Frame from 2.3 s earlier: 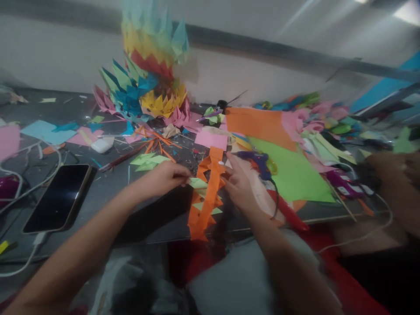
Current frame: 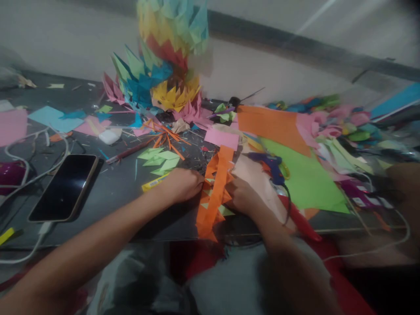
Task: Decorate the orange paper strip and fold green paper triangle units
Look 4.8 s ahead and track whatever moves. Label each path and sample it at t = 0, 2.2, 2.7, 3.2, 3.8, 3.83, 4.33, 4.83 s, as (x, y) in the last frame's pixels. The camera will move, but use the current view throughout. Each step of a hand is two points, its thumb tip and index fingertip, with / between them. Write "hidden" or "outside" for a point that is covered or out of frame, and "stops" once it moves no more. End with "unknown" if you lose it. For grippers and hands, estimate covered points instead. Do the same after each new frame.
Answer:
orange spiked paper ring: (214, 197) hidden (217, 201) (219, 202) (219, 202) (219, 201) (221, 208) (217, 203)
folded green paper unit: (167, 156) (205, 176) (213, 184) (216, 179) (214, 173) (214, 173) hidden hidden
left hand: (200, 183)/(197, 185) (198, 172)/(200, 174) (210, 179)/(215, 180) (215, 179)/(216, 177) (214, 173)/(214, 172) (214, 173)/(214, 173) (214, 182)/(212, 182) (215, 198)/(210, 197)

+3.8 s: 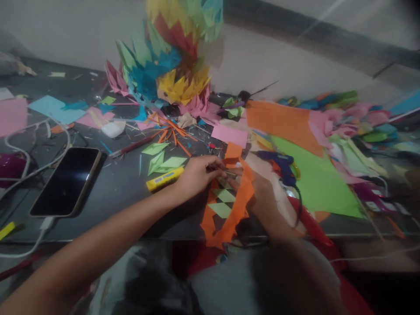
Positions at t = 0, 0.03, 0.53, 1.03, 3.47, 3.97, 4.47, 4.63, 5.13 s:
orange spiked paper ring: (228, 202) (228, 202) (229, 209) (224, 203) (229, 197) (228, 200) (229, 197) (229, 197) (230, 193)
left hand: (223, 172)/(223, 171) (223, 172)/(223, 172) (223, 182)/(220, 181) (223, 198)/(217, 197) (223, 197)/(218, 195) (224, 196)/(220, 190) (227, 196)/(221, 186) (225, 197)/(221, 187) (172, 148)/(167, 149)
right hand: (231, 181)/(228, 170) (231, 181)/(229, 170) (237, 182)/(233, 176) (237, 180)/(230, 183) unknown

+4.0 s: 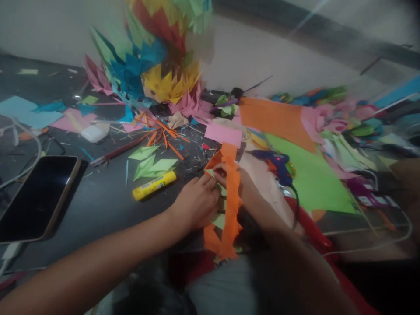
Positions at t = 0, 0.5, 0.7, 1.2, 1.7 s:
left hand: (219, 201)/(215, 195) (222, 201)/(215, 190) (221, 203)/(216, 191) (161, 152)/(156, 154) (165, 185)/(157, 180)
right hand: (221, 174)/(215, 173) (220, 184)/(214, 169) stops

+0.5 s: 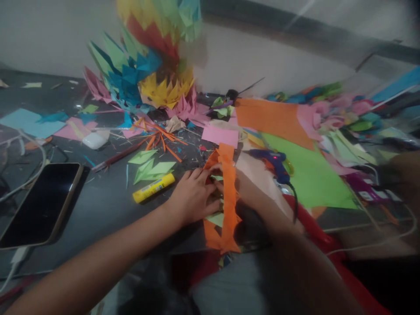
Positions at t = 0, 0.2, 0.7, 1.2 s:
left hand: (220, 201)/(213, 191) (218, 202)/(214, 192) (158, 156)/(154, 157) (164, 187)/(155, 183)

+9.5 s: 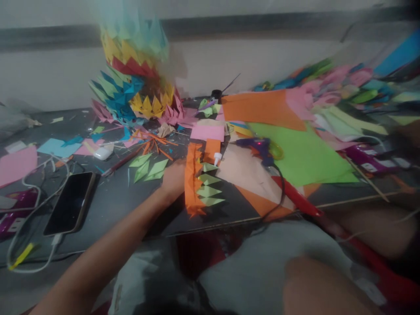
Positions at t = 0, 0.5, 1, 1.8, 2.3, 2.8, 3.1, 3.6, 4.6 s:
orange spiked paper ring: (195, 180) (194, 180) (196, 180) (195, 180) (196, 178) (206, 180) (197, 178) (186, 180) (217, 133)
folded green paper unit: (209, 179) (209, 179) (210, 179) (208, 179) (212, 175) (212, 176) (212, 177) (210, 176) (234, 109)
folded green paper unit: (209, 167) (209, 167) (209, 167) (208, 167) (210, 163) (210, 164) (210, 165) (210, 163) (249, 95)
left hand: (201, 169)/(194, 165) (199, 169)/(193, 166) (200, 169)/(192, 171) (196, 170)/(188, 174) (190, 166)/(186, 167) (217, 164)/(216, 161) (197, 166)/(196, 163) (185, 155)/(181, 159) (159, 137)/(166, 142)

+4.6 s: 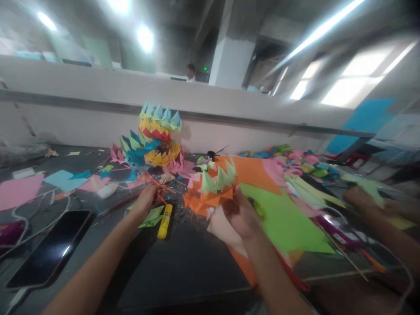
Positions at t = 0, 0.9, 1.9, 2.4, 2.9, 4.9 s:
orange spiked paper ring: (209, 192) (216, 177) hidden hidden (182, 225) (151, 237)
folded green paper unit: (221, 179) (249, 193) hidden hidden (206, 217) (177, 218)
folded green paper unit: (230, 172) (255, 181) hidden hidden hidden (176, 200)
folded green paper unit: (154, 214) (154, 214) (155, 197) (159, 188) (156, 189) (140, 188)
left hand: (161, 185)/(165, 190) (156, 206)/(158, 201) (160, 199)/(152, 199) (163, 188)/(162, 192) (166, 193)/(162, 186) (172, 193)/(170, 186)

